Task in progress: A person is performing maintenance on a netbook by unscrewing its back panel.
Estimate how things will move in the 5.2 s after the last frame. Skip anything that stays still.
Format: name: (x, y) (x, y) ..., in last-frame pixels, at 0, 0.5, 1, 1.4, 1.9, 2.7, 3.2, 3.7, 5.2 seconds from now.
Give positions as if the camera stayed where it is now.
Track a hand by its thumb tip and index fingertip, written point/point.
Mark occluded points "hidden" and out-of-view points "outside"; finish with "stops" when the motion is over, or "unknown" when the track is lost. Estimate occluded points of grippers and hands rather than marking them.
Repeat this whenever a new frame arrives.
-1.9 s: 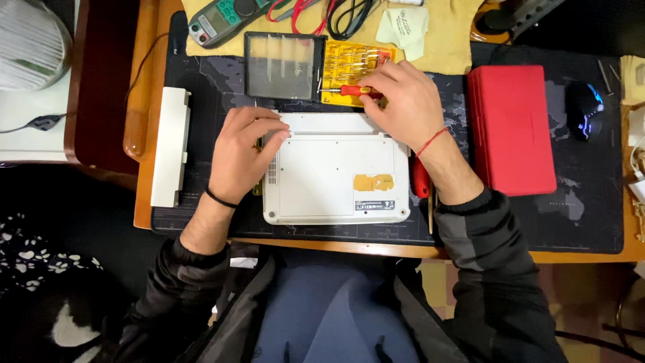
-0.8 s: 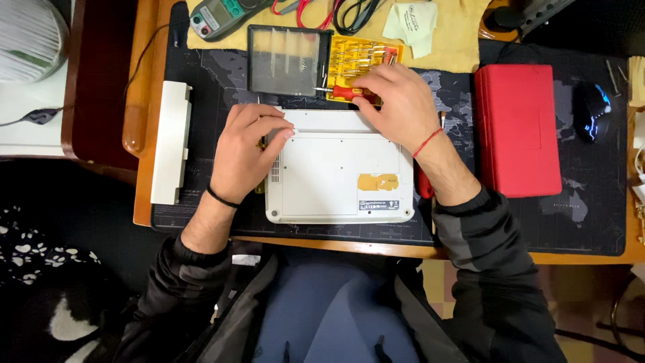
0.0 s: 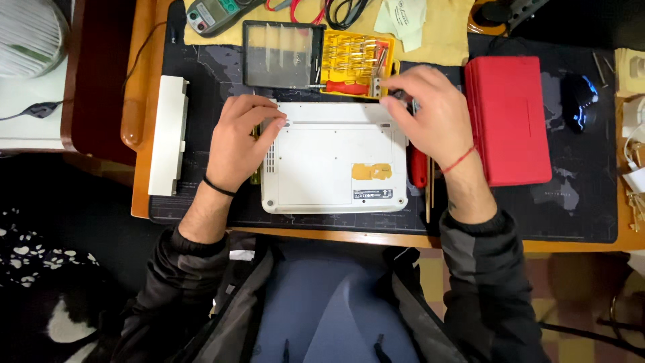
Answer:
left hand: (280, 121)/(282, 117) (290, 151)/(294, 139) (315, 189)/(293, 120) (314, 181)/(294, 116) (307, 165)/(294, 126) (315, 208)/(306, 127) (314, 202)/(308, 121) (299, 137)/(302, 118) (292, 128)/(297, 128)
right hand: (387, 97)/(384, 86) (375, 174)/(377, 151) (380, 155)/(402, 117) (374, 154)/(397, 109) (351, 171)/(360, 146) (332, 199)/(344, 127) (337, 161)/(343, 123) (348, 128)/(351, 132) (363, 93)/(364, 81)

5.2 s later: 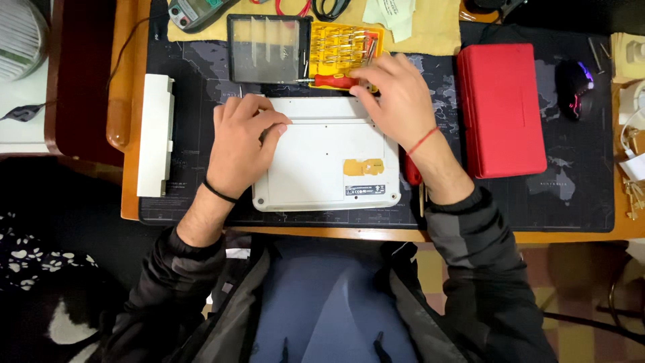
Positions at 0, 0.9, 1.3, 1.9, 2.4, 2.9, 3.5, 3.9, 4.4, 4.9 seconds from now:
right hand: (353, 87)/(354, 74) (364, 122)/(364, 121) (374, 126)/(371, 125) (372, 122)/(372, 121) (373, 121)/(372, 121) (369, 131)/(370, 123) (367, 129)/(364, 120) stops

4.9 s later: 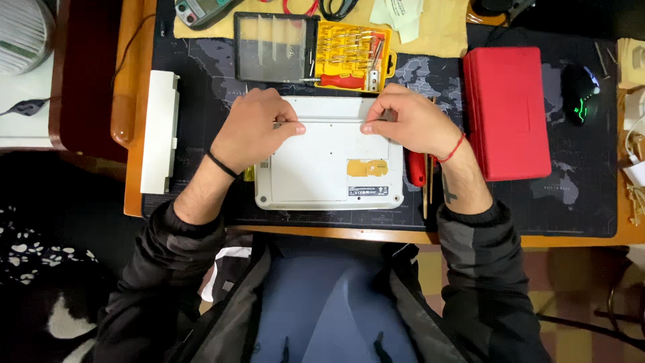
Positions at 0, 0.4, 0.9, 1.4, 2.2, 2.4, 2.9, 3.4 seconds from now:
white L-shaped netbook back panel: (321, 158) (319, 157) (320, 158) (320, 158) (321, 163) (321, 164) (322, 160) (324, 141)
left hand: (298, 126)/(294, 127) (295, 123)/(292, 128) (300, 124)/(297, 127) (285, 128)/(282, 123) (273, 147)/(271, 145) (274, 153)/(269, 149) (272, 168)/(269, 163) (270, 151)/(270, 148)
right hand: (369, 127)/(371, 122) (367, 126)/(370, 122) (369, 126)/(373, 123) (372, 131)/(371, 120) (382, 149)/(377, 119) (387, 152)/(382, 116) (400, 142)/(397, 128) (404, 122)/(406, 114)

